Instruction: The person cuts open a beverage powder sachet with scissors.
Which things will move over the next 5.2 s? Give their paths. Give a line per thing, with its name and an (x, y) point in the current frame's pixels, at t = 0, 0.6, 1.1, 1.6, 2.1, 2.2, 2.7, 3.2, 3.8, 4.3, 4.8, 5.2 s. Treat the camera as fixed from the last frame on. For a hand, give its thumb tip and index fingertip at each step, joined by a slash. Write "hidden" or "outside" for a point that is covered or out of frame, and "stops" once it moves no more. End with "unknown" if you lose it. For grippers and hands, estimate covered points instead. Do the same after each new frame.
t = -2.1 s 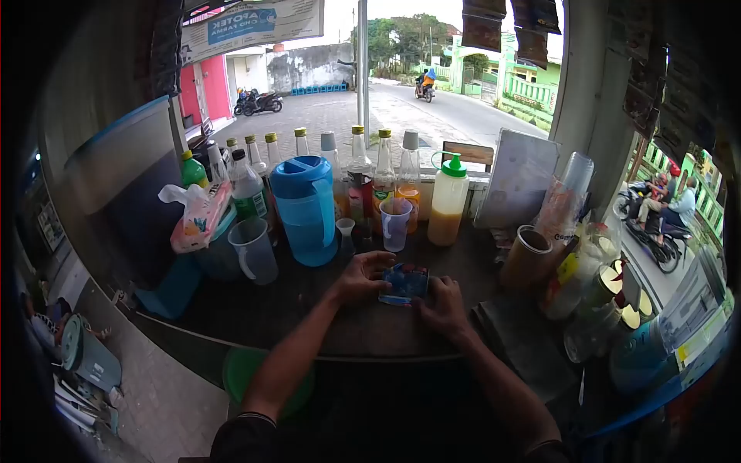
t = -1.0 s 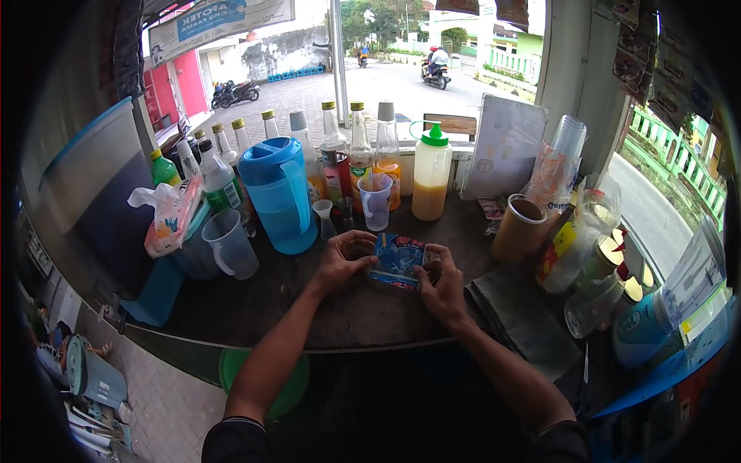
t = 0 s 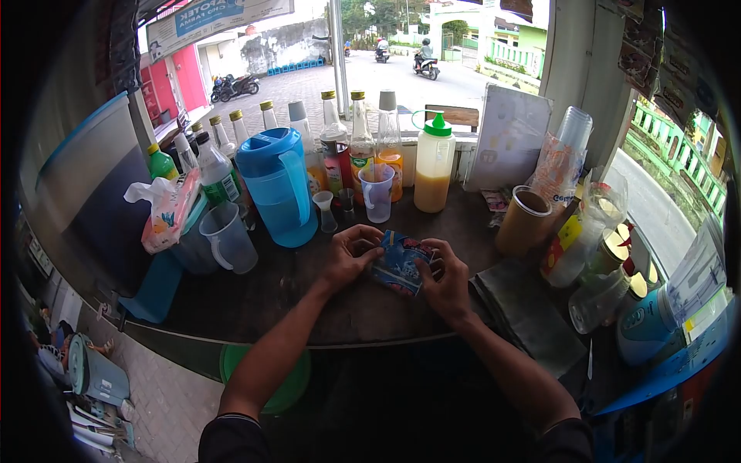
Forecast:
blue drink powder sachet: (401, 263) (402, 256) (382, 229) (387, 233) (387, 230) (389, 232) (389, 237) (391, 239) (373, 217) (369, 216) (376, 218) (386, 226)
black-handled scissors: (589, 376) (589, 376) (589, 376) (589, 376) (592, 381) (593, 383) (588, 389) (638, 382) (440, 228) (425, 241) (435, 254) (436, 259)
left hand: (382, 253)/(382, 235) (386, 260)/(386, 252) (376, 252)/(373, 229) (370, 246)/(371, 230) (370, 243)/(363, 227) (374, 247)/(373, 233) (379, 253)/(379, 236) (379, 255)/(385, 234) (372, 236)/(371, 212) (360, 227)/(348, 213) (373, 234)/(370, 204) (383, 244)/(381, 211)
right hand: (417, 261)/(425, 245) (430, 255)/(433, 245) (439, 258)/(447, 239) (588, 355)/(588, 349) (577, 409)/(591, 383) (577, 413)/(592, 381) (577, 424)/(602, 383) (634, 408)/(656, 371) (446, 246)/(451, 230) (417, 272)/(422, 252) (444, 281)/(439, 257) (448, 284)/(439, 263)

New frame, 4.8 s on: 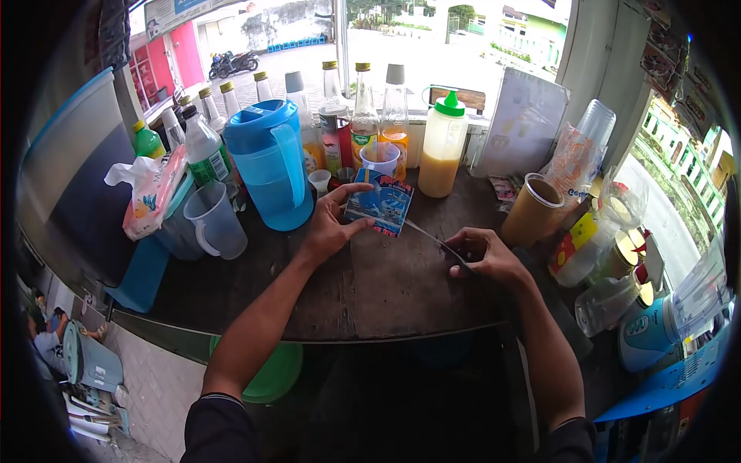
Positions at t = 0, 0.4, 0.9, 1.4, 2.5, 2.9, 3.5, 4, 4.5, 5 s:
blue drink powder sachet: (379, 203) (389, 212) (394, 216) (393, 216) (398, 219) (402, 221) (405, 225) (405, 226) (408, 229) (409, 231)
black-handled scissors: (442, 245) (445, 251) (443, 254) (442, 255) (440, 254) (440, 255) (439, 256) (439, 255) (438, 256) (429, 256)
left hand: (375, 220)/(372, 186) (385, 231)/(385, 195) (387, 236)/(388, 200) (388, 237)/(388, 200) (392, 242)/(392, 205) (396, 244)/(396, 207) (400, 248)/(399, 210) (400, 248)/(401, 210) (402, 251)/(403, 213) (401, 253)/(404, 215)
right hand: (450, 275)/(446, 248) (455, 279)/(446, 255) (456, 283)/(443, 258) (455, 284)/(443, 258) (454, 283)/(443, 255) (451, 282)/(442, 255) (450, 283)/(441, 255) (450, 283)/(440, 254) (450, 284)/(439, 255) (441, 286)/(432, 257)

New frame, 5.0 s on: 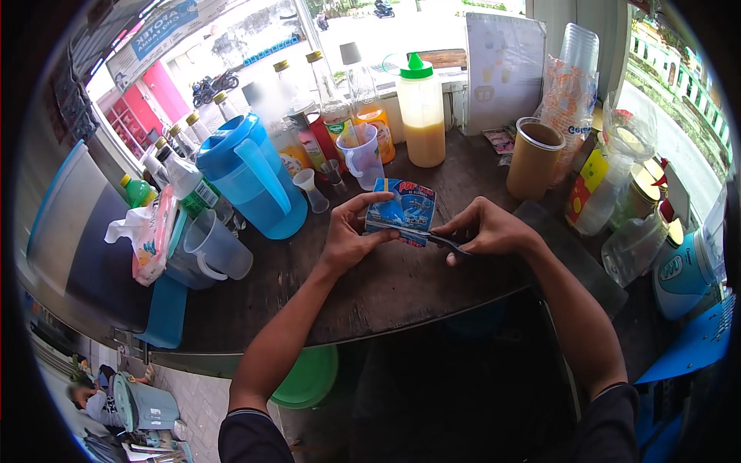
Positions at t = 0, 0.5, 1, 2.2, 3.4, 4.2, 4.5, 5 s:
blue drink powder sachet: (402, 211) (402, 211) (406, 214) (411, 217) (402, 196) (390, 201) (391, 205) (391, 210)
black-handled scissors: (424, 234) (425, 235) (425, 236) (422, 238) (428, 235) (455, 195) (445, 205) (445, 205)
left hand: (399, 236)/(393, 196) (400, 237)/(394, 196) (403, 241)/(398, 199) (407, 249)/(404, 203) (399, 238)/(392, 191) (384, 212)/(374, 194) (384, 215)/(357, 199) (400, 232)/(381, 187)
right hand: (447, 262)/(434, 232) (449, 262)/(434, 232) (448, 262)/(435, 232) (448, 261)/(432, 237) (452, 265)/(435, 236) (424, 218)/(447, 202) (418, 233)/(437, 212) (419, 229)/(437, 208)

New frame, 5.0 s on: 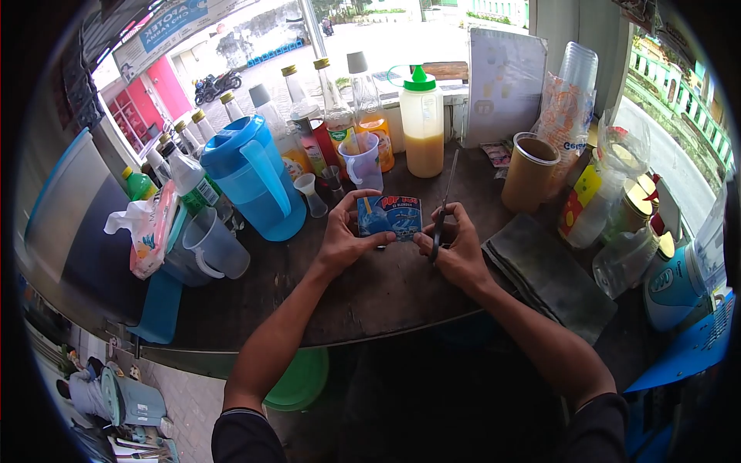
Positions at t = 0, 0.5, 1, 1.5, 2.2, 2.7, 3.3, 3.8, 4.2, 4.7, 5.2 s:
blue drink powder sachet: (389, 218) (383, 225) (356, 201) (356, 204) (356, 204) (356, 204) (356, 206) (355, 207) (358, 208) stops
black-handled scissors: (441, 214) (439, 215) (408, 230) stops
left hand: (397, 238)/(381, 195) (394, 236)/(379, 210) (356, 205)/(358, 192) (358, 202)/(365, 188) (360, 205)/(365, 189) (361, 204)/(366, 189) (359, 204)/(365, 190) (360, 205)/(364, 189) (363, 208)/(366, 193) stops
right hand: (415, 237)/(434, 217) (413, 240)/(428, 217) (398, 266)/(404, 243) stops

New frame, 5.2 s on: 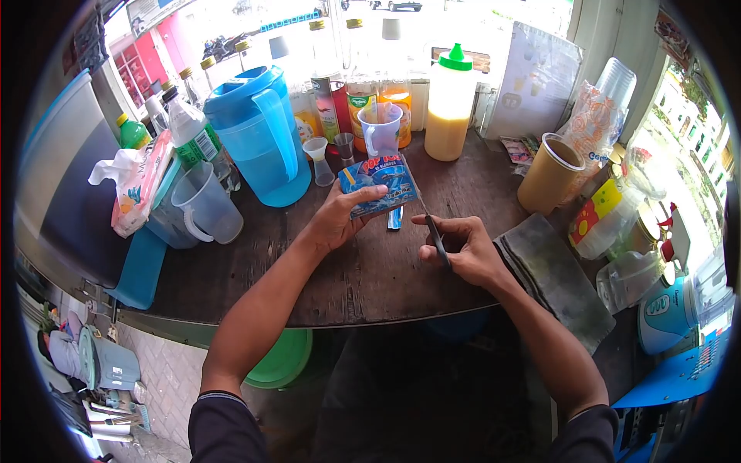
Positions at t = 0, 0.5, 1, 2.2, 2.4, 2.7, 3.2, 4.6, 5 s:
blue drink powder sachet: (377, 184) (377, 185) (379, 184) (385, 197) (388, 197) (388, 197) (388, 196) (407, 204) (418, 199)
black-handled scissors: (427, 215) (427, 215) (427, 214) (427, 213) (427, 212) (428, 211) (452, 201) (465, 197) (478, 195)
left hand: (383, 185)/(381, 171) (382, 186)/(379, 171) (384, 187)/(380, 173) (390, 202)/(387, 179) (394, 203)/(390, 181) (394, 204)/(393, 181) (394, 203)/(392, 182) (403, 209)/(405, 199) (398, 204)/(394, 191)
right hand: (416, 255)/(415, 225) (415, 255)/(415, 227) (414, 255)/(413, 223) (415, 251)/(415, 225) (414, 250)/(414, 225) (414, 252)/(415, 223) (426, 227)/(434, 221) (434, 224)/(443, 214) (445, 210)/(455, 203)

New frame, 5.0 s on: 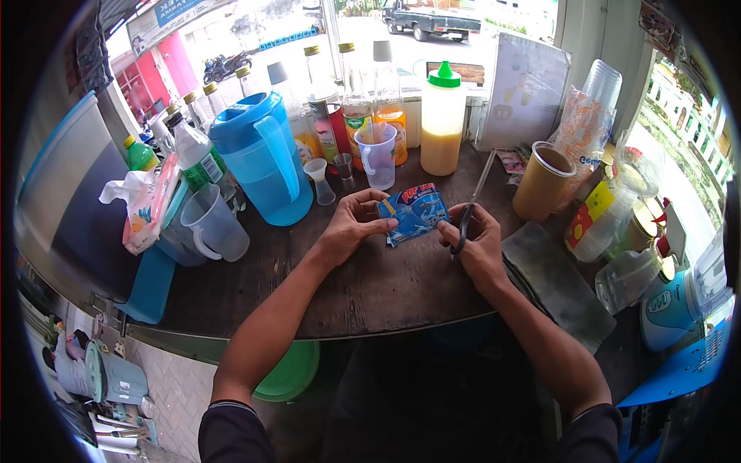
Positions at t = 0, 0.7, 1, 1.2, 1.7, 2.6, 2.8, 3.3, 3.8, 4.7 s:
blue drink powder sachet: (413, 214) (409, 214) (411, 205) (404, 212) (389, 203) (364, 181) (370, 182) (377, 177) (384, 178) (386, 178)
black-handled scissors: (470, 207) (461, 209) (471, 204) (464, 207) (454, 213) (422, 233) (423, 231) (427, 224) stops
left hand: (394, 220)/(391, 208) (392, 211)/(394, 204) (410, 248)/(416, 232) (416, 235)/(415, 224) (397, 212)/(396, 217) (380, 195)/(385, 190) (384, 198)/(392, 192) (396, 190)/(398, 179) (406, 193)/(410, 178) (410, 197)/(410, 177)
right hand: (440, 223)/(449, 216) (432, 230)/(442, 222) (438, 223)/(448, 218) (430, 230)/(442, 223) (419, 238)/(433, 233) (401, 273)/(420, 260) (402, 268)/(417, 256) (404, 259)/(418, 247) (408, 264)/(423, 253) (408, 264)/(424, 252)

